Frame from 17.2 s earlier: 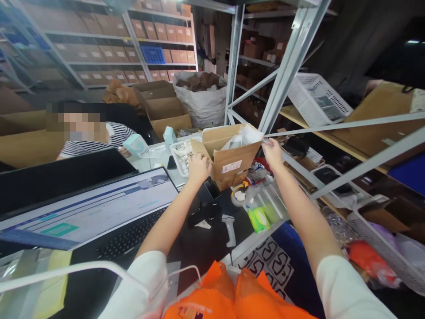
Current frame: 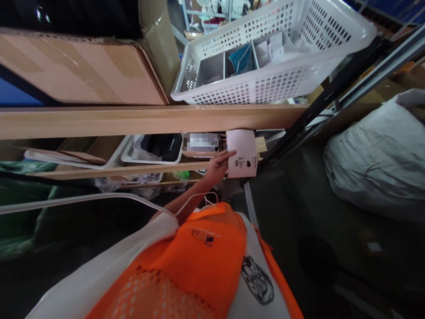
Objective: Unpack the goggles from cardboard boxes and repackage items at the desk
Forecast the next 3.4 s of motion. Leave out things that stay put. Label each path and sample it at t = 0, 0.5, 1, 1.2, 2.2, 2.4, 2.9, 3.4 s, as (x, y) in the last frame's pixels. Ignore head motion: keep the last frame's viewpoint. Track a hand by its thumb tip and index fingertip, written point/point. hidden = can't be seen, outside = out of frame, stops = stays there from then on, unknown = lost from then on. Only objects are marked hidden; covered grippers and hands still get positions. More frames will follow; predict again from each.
pale pink printed paper card: (242, 153) (252, 171) (222, 191) (200, 201) outside outside outside outside
left hand: (233, 162)/(235, 153) (244, 179)/(240, 165) (207, 174)/(206, 157) (195, 191)/(201, 188) outside/(14, 232) outside outside outside

